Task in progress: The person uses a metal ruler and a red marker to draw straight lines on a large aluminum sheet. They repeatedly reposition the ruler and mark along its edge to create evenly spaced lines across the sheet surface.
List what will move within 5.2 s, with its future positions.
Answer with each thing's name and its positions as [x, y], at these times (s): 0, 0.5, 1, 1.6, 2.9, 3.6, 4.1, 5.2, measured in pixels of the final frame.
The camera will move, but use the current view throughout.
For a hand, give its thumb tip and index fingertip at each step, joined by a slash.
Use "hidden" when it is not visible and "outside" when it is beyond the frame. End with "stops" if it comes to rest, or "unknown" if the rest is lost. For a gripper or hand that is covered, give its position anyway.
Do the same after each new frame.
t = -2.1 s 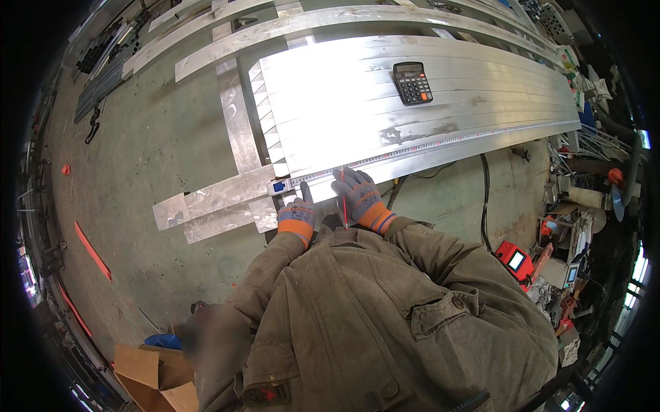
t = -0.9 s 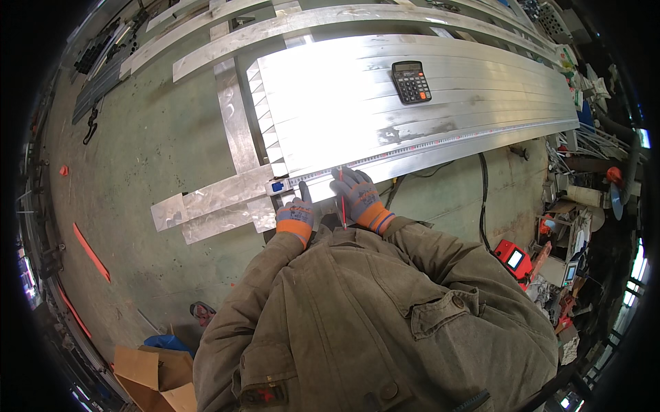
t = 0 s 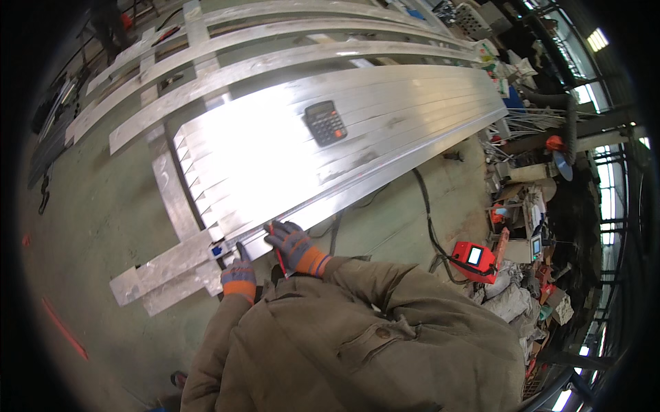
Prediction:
thin red marker: [277, 250] [276, 251] [277, 257] [264, 260] [278, 241] [277, 240] [277, 238] [303, 239]
right hand: [279, 254]/[267, 238] [276, 255]/[265, 238] [276, 259]/[263, 245] [265, 261]/[251, 248] [260, 240]/[261, 237] [258, 240]/[259, 237] [259, 239]/[262, 237] [302, 237]/[289, 219]

